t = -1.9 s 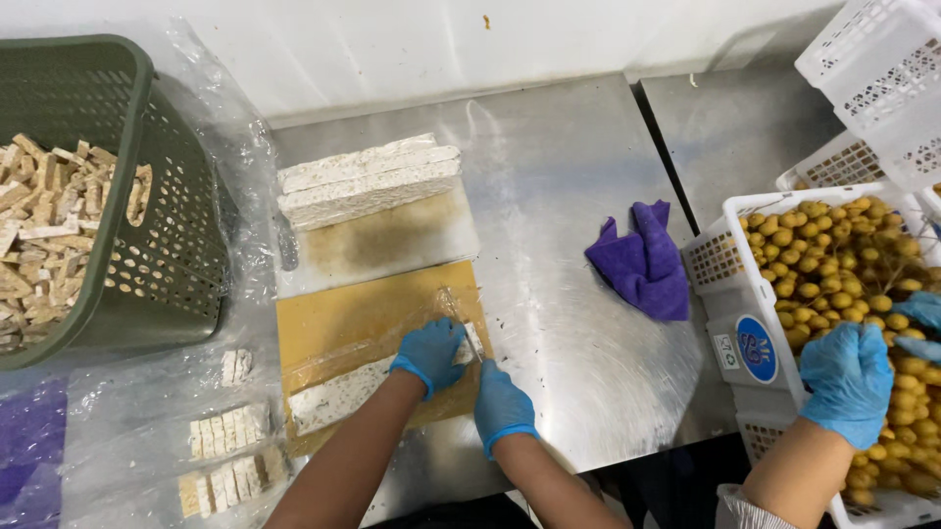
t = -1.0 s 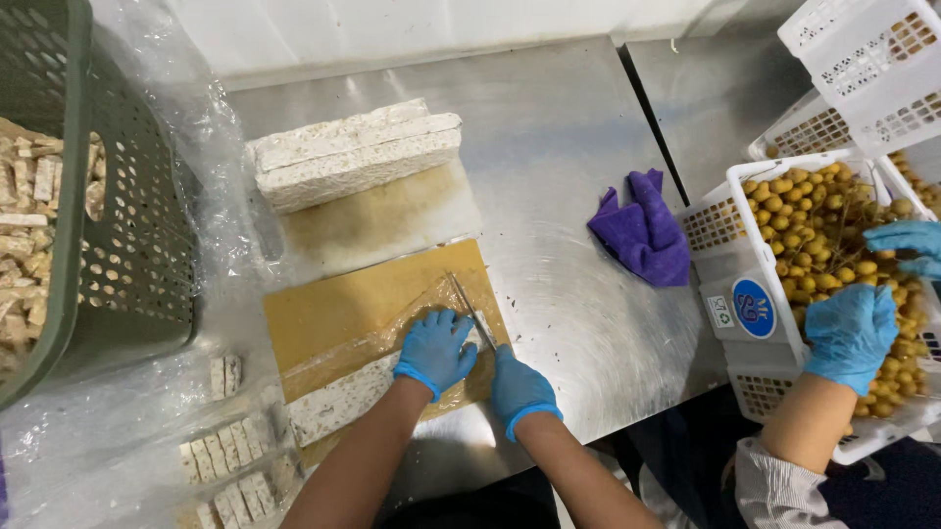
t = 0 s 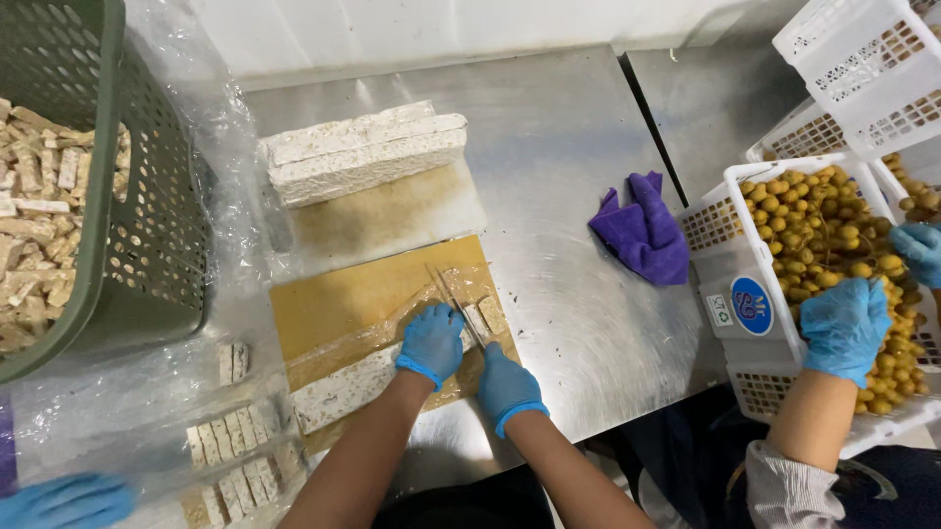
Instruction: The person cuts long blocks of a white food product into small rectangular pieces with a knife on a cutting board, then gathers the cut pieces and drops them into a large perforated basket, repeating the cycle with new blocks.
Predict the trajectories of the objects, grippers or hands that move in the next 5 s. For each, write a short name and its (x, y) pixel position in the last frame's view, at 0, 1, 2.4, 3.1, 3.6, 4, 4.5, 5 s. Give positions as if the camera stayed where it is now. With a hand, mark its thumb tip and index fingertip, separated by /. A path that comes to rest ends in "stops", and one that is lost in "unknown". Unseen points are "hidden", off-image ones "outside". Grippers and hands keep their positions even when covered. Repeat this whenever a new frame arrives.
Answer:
steel kitchen knife: (475, 332) (459, 340) (438, 338) (423, 345) (432, 338) (434, 345) (427, 344) (423, 348)
long white tempeh block: (385, 369) (389, 369) (387, 364) (387, 362) (395, 355) (401, 355) stops
left hand: (459, 332)/(460, 319) (439, 331)/(443, 320) (418, 339)/(420, 327) (408, 341)/(409, 330) (407, 345)/(409, 330) (412, 340)/(413, 326) (402, 343)/(407, 327) (393, 342)/(398, 328)
right hand: (494, 370)/(495, 348) (474, 372)/(476, 352) (452, 378)/(458, 357) (444, 387)/(447, 365) (449, 377)/(452, 355) (450, 374)/(453, 361) (445, 378)/(446, 361) (437, 385)/(442, 361)

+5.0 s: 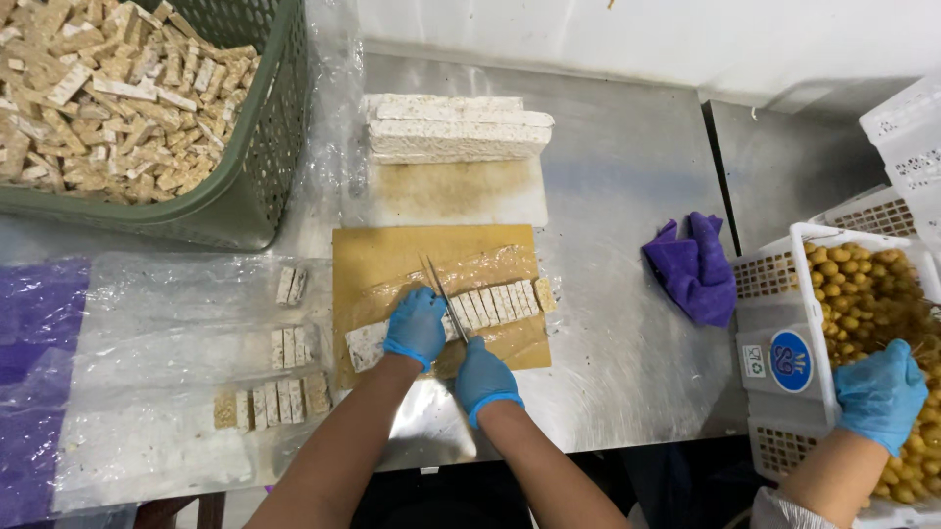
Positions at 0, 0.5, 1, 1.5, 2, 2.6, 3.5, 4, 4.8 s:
steel kitchen knife: (460, 326) (456, 331) (449, 336) (449, 328) (447, 341) (436, 338) (421, 338) (415, 341) (406, 352)
left hand: (439, 310)/(446, 299) (436, 308)/(442, 295) (425, 309)/(434, 298) (422, 310)/(431, 297) (418, 315)/(424, 298) (414, 318)/(414, 304) (402, 318)/(402, 310) (392, 325)/(395, 314) (380, 330)/(383, 319)
right hand: (466, 364)/(475, 344) (450, 369)/(466, 345) (439, 378)/(464, 353) (446, 368)/(460, 343) (449, 381)/(464, 368) (434, 383)/(454, 363) (423, 369)/(433, 340) (416, 376)/(429, 364) (403, 385)/(421, 375)

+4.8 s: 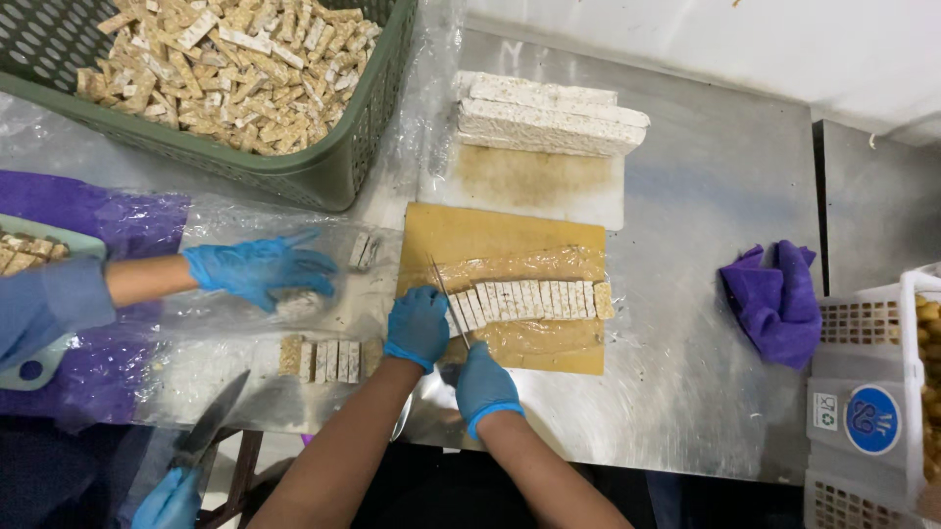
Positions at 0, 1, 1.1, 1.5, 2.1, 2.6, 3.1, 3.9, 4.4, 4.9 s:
steel kitchen knife: (462, 335) (450, 331) (450, 330) (450, 327) (444, 332) (441, 328) (436, 330) (438, 335) (427, 338) (427, 332)
left hand: (441, 309)/(445, 299) (433, 311)/(434, 305) (433, 312)/(434, 305) (429, 312)/(430, 300) (425, 316)/(428, 302) (420, 315)/(412, 297) (420, 315)/(401, 306) stops
right hand: (454, 367)/(472, 360) (444, 365)/(463, 364) (440, 368)/(462, 369) (447, 359)/(465, 348) (450, 370)/(463, 362) (448, 365)/(458, 349) (454, 368)/(457, 356) (459, 368)/(462, 358) (450, 372)/(453, 359) (444, 364)/(452, 353)

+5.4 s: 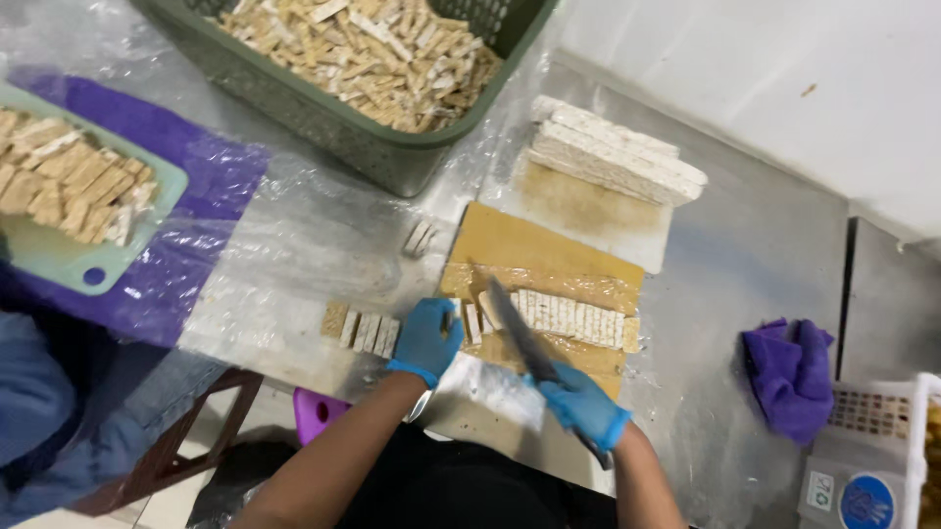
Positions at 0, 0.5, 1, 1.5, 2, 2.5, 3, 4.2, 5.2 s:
steel kitchen knife: (526, 347) (696, 398) (709, 365) stops
long white tempeh block: (547, 314) (547, 314) (547, 314) (547, 314) (547, 314) (547, 314) (547, 314) (550, 319) (368, 229)
clear plastic wrapper: (548, 284) (548, 284) (548, 284) (548, 284) (548, 284) (548, 284) (541, 286) (544, 290) (371, 232)
small bunch of tempeh slices: (421, 238) (421, 238) (421, 238) (410, 226) (375, 193) (291, 320) (285, 322) hidden hidden
left hand: (460, 319)/(453, 310) (425, 366)/(407, 360) (435, 325)/(426, 326) (425, 233)/(398, 227) (387, 196)/(363, 194) (300, 324)/(257, 302) (401, 299)/(374, 287) (431, 290)/(429, 290) (205, 143)/(197, 157)
right hand: (546, 390)/(538, 384) (660, 420)/(673, 416) (625, 300)/(636, 287) (609, 328)/(614, 308) (609, 342)/(608, 326) (605, 337)/(607, 323) (617, 328)/(613, 323) (645, 341)/(641, 337) (493, 262)/(489, 256)

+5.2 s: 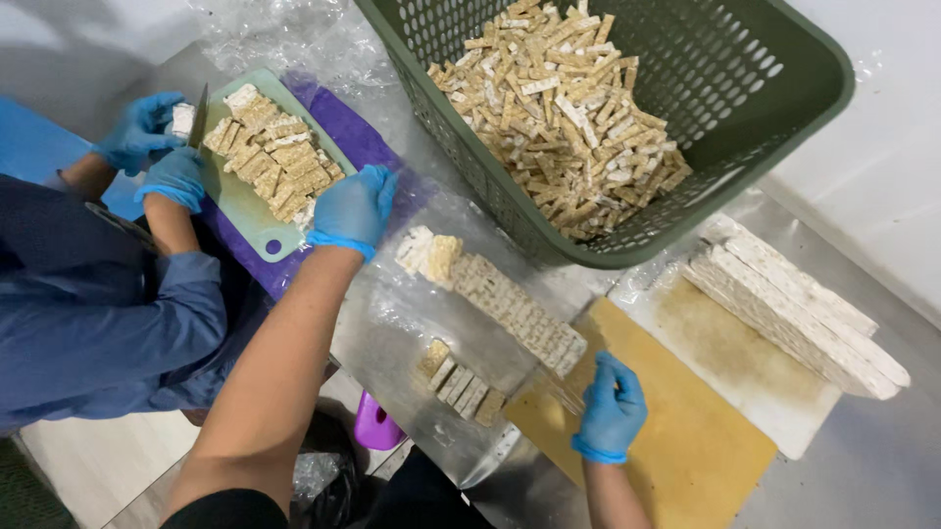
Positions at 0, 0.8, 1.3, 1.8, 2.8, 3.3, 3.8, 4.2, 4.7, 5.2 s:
long white tempeh block: (497, 297) (470, 268) stops
clear plastic wrapper: (497, 294) (468, 238) stops
long white tempeh block: (801, 319) (801, 319) (801, 319) (801, 319) (644, 444) (629, 473) (648, 463) (642, 461) (624, 459) (641, 444)
clear plastic wrapper: hidden hidden hidden hidden (627, 439) (614, 460) (637, 453) (634, 455) (618, 455) (634, 439)
left hand: (394, 177)/(383, 184) (626, 424)/(577, 388) outside outside (597, 420)/(602, 366) (563, 449)/(587, 405) (590, 432)/(615, 413) (598, 442)/(612, 426) (593, 424)/(597, 409) (584, 413)/(605, 398)
right hand: (605, 367)/(603, 358) (644, 402)/(639, 392) (681, 457)/(688, 444) (754, 492)/(776, 483) (642, 462)/(652, 437) (633, 500)/(663, 463) (655, 487)/(673, 464) (647, 474)/(652, 463) (658, 492)/(670, 457) (656, 457)/(660, 442)

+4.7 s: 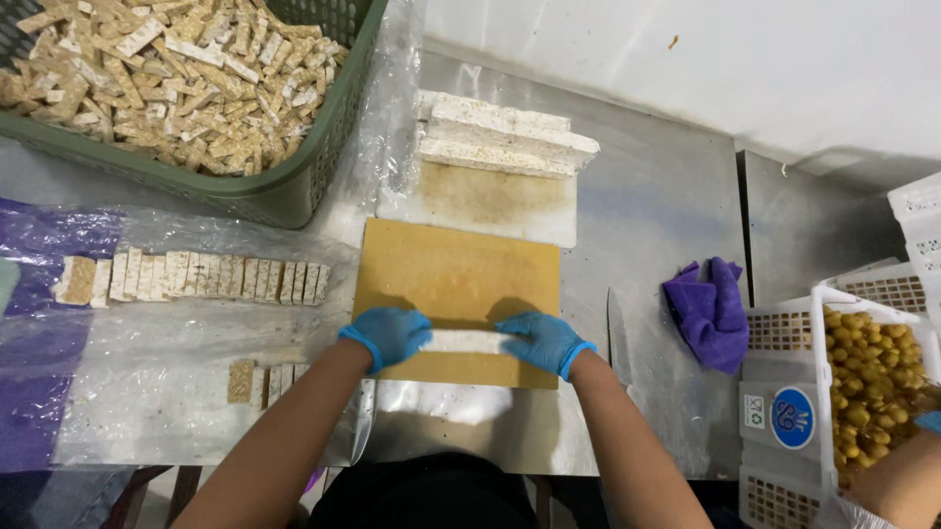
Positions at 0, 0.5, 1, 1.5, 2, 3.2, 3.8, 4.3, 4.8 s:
long white tempeh block: (463, 341) (464, 320) (460, 318) (469, 328) (454, 346) (472, 376) (484, 357) (491, 348) (507, 332)
clear plastic wrapper: (463, 341) (464, 320) (460, 318) (469, 328) (454, 345) (483, 400) (480, 360) (480, 334) (488, 307)
left hand: (428, 332)/(427, 319) (413, 329)/(422, 305) (402, 310)/(404, 308) (409, 328)/(413, 320) (415, 332)/(396, 337) (547, 358)/(543, 356) (544, 304)/(534, 266) (448, 352)/(440, 353) (446, 286)/(434, 284)
right hand: (506, 345)/(500, 313) (489, 321)/(485, 307) (480, 315)/(488, 306) (411, 341)/(410, 332) (484, 368)/(500, 362) (549, 437)/(547, 424) (545, 428)/(544, 415) (426, 413)/(433, 378) (408, 424)/(409, 416)

